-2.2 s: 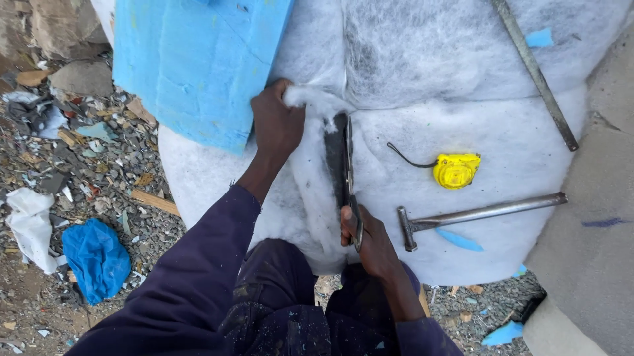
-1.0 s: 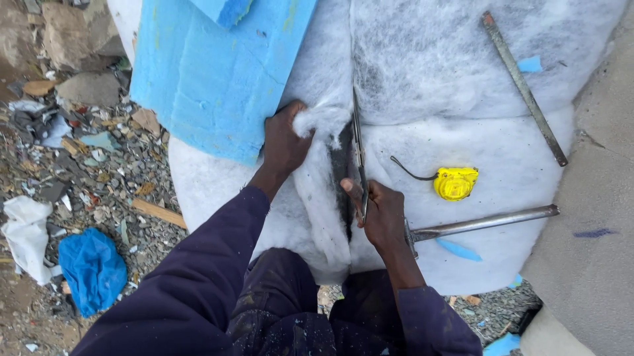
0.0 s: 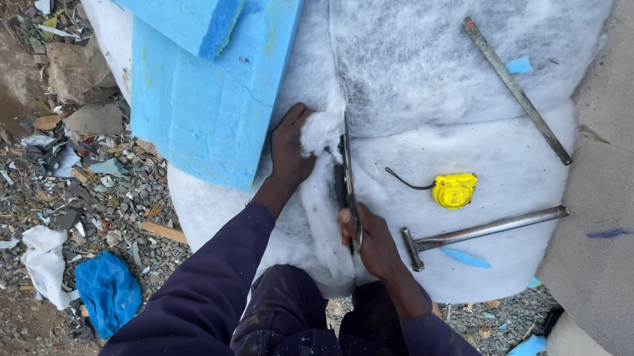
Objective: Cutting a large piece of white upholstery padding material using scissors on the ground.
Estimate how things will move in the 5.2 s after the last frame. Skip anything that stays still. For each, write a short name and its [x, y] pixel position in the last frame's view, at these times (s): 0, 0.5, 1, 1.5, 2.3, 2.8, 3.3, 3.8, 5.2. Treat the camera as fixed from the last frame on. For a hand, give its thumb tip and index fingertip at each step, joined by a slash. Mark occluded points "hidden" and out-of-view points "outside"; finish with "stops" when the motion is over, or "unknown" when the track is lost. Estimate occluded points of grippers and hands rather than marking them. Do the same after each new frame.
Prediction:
large metal scissors: [349, 186] [349, 141] [350, 144] [346, 99] [345, 146] [349, 114] [341, 127] [351, 172] [355, 188]
white upholstery padding: [357, 129] [355, 126] [358, 123] [356, 115] [349, 96] [349, 96] [349, 96] [349, 96] [351, 110]
left hand: [329, 122]/[325, 126] [317, 126]/[319, 131] [310, 129]/[306, 144] [316, 130]/[305, 133] unknown
right hand: [347, 207]/[341, 229] [339, 168]/[339, 191] [340, 172]/[348, 195] [337, 130]/[352, 157] [328, 143]/[345, 168] [322, 141]/[352, 157] [323, 159]/[350, 173] [342, 198]/[345, 215] [347, 227]/[352, 244]

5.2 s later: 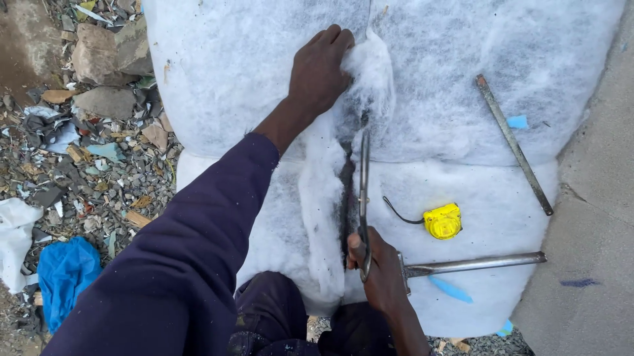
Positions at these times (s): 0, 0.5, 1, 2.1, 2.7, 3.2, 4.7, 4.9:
large metal scissors: [364, 198] [364, 111] [406, 114] [365, 88] [368, 46] [371, 57] [375, 55] [376, 5]
white upholstery padding: [367, 129] [365, 118] [367, 108] [365, 96] [361, 93] [359, 94] [353, 87] [355, 88]
left hand: [340, 73]/[346, 51] [352, 65]/[345, 48] [351, 68]/[339, 47] [342, 51]/[342, 49] stops
right hand: [352, 233]/[352, 252] [353, 122]/[354, 149] [430, 123]/[405, 158] [353, 107]/[350, 137] [358, 62]/[355, 103] [363, 72]/[361, 113] [371, 73]/[358, 105] [372, 23]/[361, 72]

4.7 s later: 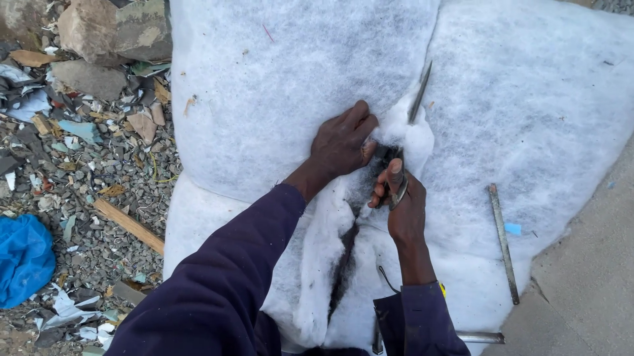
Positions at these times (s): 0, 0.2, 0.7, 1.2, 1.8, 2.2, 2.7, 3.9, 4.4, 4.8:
large metal scissors: [405, 143] [420, 105] [428, 95] [436, 68] [445, 65] [449, 64] [454, 120] [456, 193] stops
white upholstery padding: [376, 163] [379, 165] [383, 158] [386, 158] [387, 166] [382, 164] [375, 167] [348, 190] stops
left hand: [379, 133]/[374, 128] [379, 134]/[374, 128] [377, 134]/[374, 128] [373, 138]/[373, 123] [373, 139]/[373, 126] [372, 137]/[371, 122] [369, 136]/[371, 123] [374, 198]/[369, 180] [311, 251]/[303, 230] [301, 237]/[294, 230]
right hand: [399, 163]/[377, 180] [415, 126]/[388, 154] [419, 100]/[399, 142] [431, 55]/[414, 112] [440, 32]/[421, 68] [441, 46]/[432, 68] [451, 134]/[423, 178] [417, 206]/[439, 224] stops

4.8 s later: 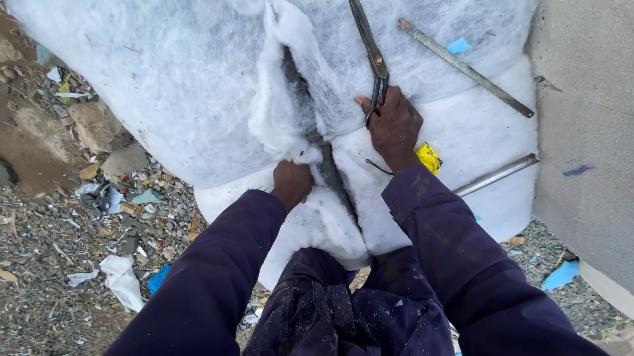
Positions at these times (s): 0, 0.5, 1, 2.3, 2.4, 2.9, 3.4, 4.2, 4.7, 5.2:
large metal scissors: [377, 63] [378, 67] [377, 101] [370, 113] [378, 111] [369, 111] [371, 105] [368, 113] hidden hidden
left hand: [310, 184]/[302, 182] [300, 174]/[298, 179] [295, 178]/[298, 176] [323, 186]/[306, 188] [322, 191]/[303, 197] [326, 187]/[307, 193] [327, 186]/[306, 187] [325, 185]/[305, 183] [324, 185]/[304, 183] [321, 182]/[298, 175]
right hand: [357, 101]/[386, 105] [357, 103]/[386, 99] [359, 97]/[389, 87] [368, 101]/[381, 107] [387, 105]/[390, 106] [361, 97]/[382, 107] [375, 104]/[387, 106] [359, 101]/[382, 104] unknown

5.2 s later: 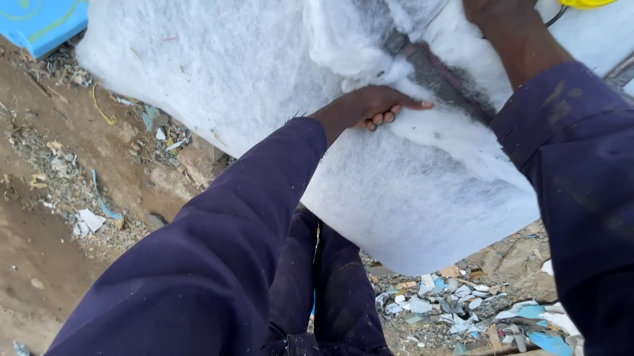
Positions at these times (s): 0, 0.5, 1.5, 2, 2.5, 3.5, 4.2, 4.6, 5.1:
large metal scissors: hidden hidden [263, 223] [263, 240] [285, 258] [294, 253] [290, 275] [292, 283] [296, 285]

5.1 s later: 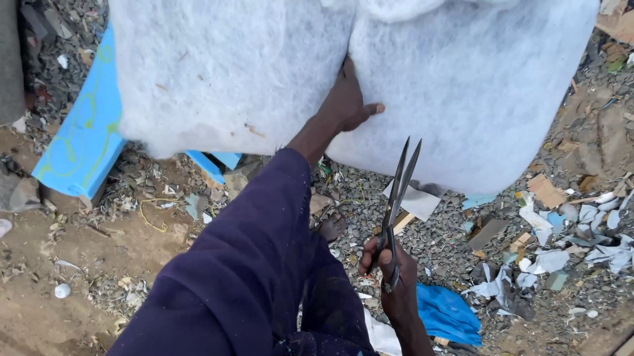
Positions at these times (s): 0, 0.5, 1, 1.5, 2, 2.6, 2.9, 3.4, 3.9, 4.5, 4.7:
large metal scissors: [392, 213] [353, 160] [342, 123] [352, 139] [343, 92] [341, 78] [344, 76] [346, 56] [350, 48] [353, 39] [356, 33]
left hand: [383, 106]/[344, 56] [344, 87]/[349, 62] outside outside outside outside outside outside outside outside outside
right hand: [382, 249]/[363, 248] [343, 180]/[332, 194] [332, 136]/[318, 154] [343, 154]/[331, 176] [333, 110]/[331, 140] [325, 92]/[325, 120] [332, 97]/[330, 126] [340, 76]/[334, 104] [334, 71]/[337, 100] [342, 63]/[339, 90] [341, 58]/[352, 87]

